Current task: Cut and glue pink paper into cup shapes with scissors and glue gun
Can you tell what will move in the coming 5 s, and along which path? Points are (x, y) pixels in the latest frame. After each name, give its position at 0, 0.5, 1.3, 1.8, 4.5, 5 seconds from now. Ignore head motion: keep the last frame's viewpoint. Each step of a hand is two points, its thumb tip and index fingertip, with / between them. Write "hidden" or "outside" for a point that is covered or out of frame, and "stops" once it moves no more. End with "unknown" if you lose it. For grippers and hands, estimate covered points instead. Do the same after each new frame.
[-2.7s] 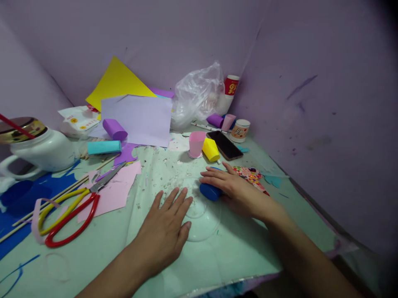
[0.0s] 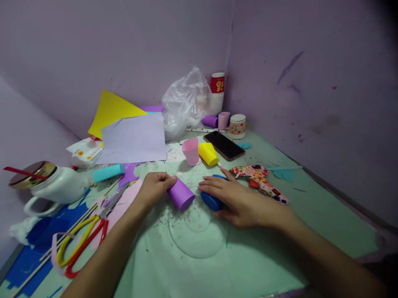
turquoise paper cup: (108, 173) (108, 173) (109, 173) (112, 178) (167, 239) (167, 239)
yellow paper cup: (208, 154) (208, 154) (208, 154) (208, 154) outside outside
left hand: (180, 177)/(172, 188) (180, 174)/(177, 180) (113, 175)/(109, 164) (116, 190)/(113, 176) outside/(216, 271) outside/(217, 274)
right hand: (218, 212)/(197, 192) (219, 212)/(197, 192) (218, 211)/(197, 192) (219, 212)/(198, 192) outside outside

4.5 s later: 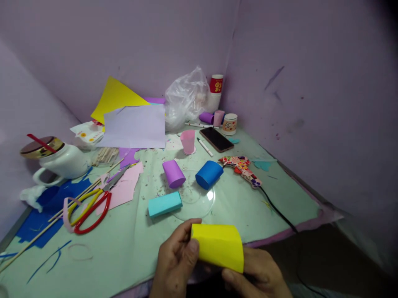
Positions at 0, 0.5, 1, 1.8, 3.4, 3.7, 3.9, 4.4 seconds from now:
yellow paper cup: (218, 247) (216, 255) (210, 238) (202, 216) stops
left hand: (199, 237)/(202, 223) (205, 232)/(203, 222) (156, 213)/(154, 210) (162, 212)/(153, 220) (141, 177)/(136, 187) (136, 174)/(128, 192) (137, 173)/(136, 185) (160, 166)/(153, 155)
right hand: (221, 280)/(206, 279) (225, 282)/(212, 255) (224, 243)/(221, 242) (220, 219)/(212, 216) (226, 157)/(223, 153) (222, 160)/(219, 154) (220, 160)/(218, 155) (216, 164)/(214, 156)

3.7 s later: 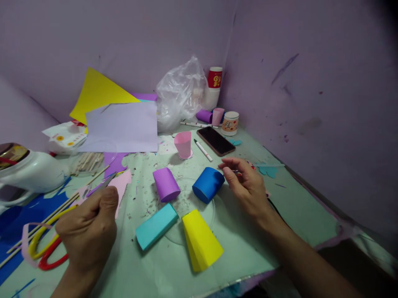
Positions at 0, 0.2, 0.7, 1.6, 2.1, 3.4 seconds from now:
left hand: (115, 195)/(103, 221) (116, 193)/(115, 210) (147, 180)/(140, 165) (166, 171)/(161, 164) (166, 173)/(161, 162) (107, 196)/(106, 198)
right hand: (224, 170)/(220, 162) (222, 170)/(219, 163) (217, 174)/(214, 164) (210, 173)/(211, 160) (209, 175)/(208, 163) (235, 168)/(232, 163)

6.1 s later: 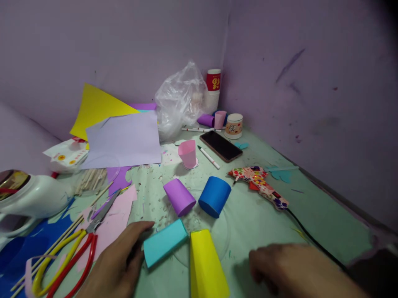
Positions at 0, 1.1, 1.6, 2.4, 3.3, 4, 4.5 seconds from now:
dark blue paper cup: (215, 196) (215, 196) (215, 196) hidden (217, 197) (208, 191) (206, 190)
pink paper cup with round base: (188, 154) (278, 252) (301, 259) (250, 235) (249, 256) stops
left hand: (138, 247)/(150, 225) (119, 243)/(128, 237) (214, 180)/(208, 172) unknown

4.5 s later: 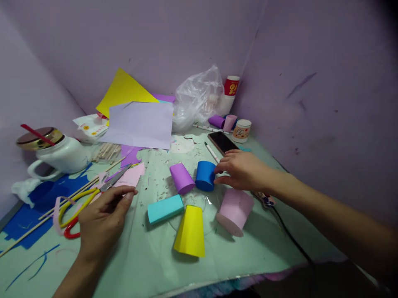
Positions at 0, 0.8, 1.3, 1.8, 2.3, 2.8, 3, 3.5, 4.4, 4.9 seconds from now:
dark blue paper cup: (206, 175) (205, 174) (205, 174) (205, 174) (205, 174) (205, 170) (193, 156) (190, 155) stops
purple paper cup: (182, 178) (182, 178) (182, 178) (182, 178) (182, 178) (178, 157) (168, 143) stops
turquoise paper cup: (165, 209) (165, 209) (165, 209) (165, 209) (159, 199) (152, 190) (149, 186) (140, 177) (123, 179) (123, 179)
yellow paper cup: (191, 232) (191, 232) (191, 232) (191, 232) (191, 232) (181, 174) (175, 170) (159, 161) stops
pink paper cup with round base: (234, 211) (238, 215) (264, 206) (223, 207) (252, 129) (236, 152) (226, 161) (180, 146) (195, 153) (173, 183)
left hand: (131, 194)/(131, 190) (133, 195)/(132, 191) (134, 197)/(134, 192) (140, 201)/(140, 197) (189, 226)/(191, 207) (197, 197)/(206, 185) (177, 167)/(187, 158) (152, 176)/(152, 169) (170, 186)/(170, 195) (168, 185)/(167, 176)
right hand: (216, 179)/(216, 176) (252, 219)/(221, 209) (261, 219)/(251, 193) (224, 219)/(218, 199) (227, 160)/(227, 138) (219, 162)/(219, 150) (214, 166)/(210, 159) (180, 157)/(178, 150) (194, 156)/(188, 152) (170, 186)/(170, 178)

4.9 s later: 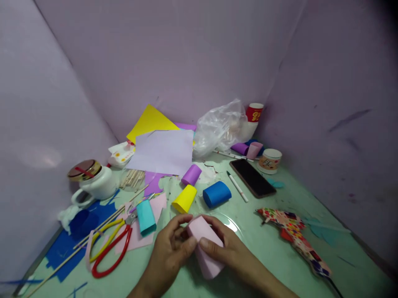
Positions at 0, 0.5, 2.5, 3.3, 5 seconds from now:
pink paper cup with round base: (206, 246) (211, 248) (270, 208) (253, 211) (241, 226)
scissors with red and yellow handles: (120, 233) (120, 233) (129, 235) (118, 217) (142, 241)
left hand: (197, 237)/(193, 219) (195, 230)/(201, 228) (115, 251)/(125, 232) (122, 217)/(110, 208) (158, 235)/(157, 224)
right hand: (200, 242)/(195, 220) outside/(202, 215) (294, 210)/(258, 185) (266, 214)/(246, 192) (256, 241)/(231, 202)

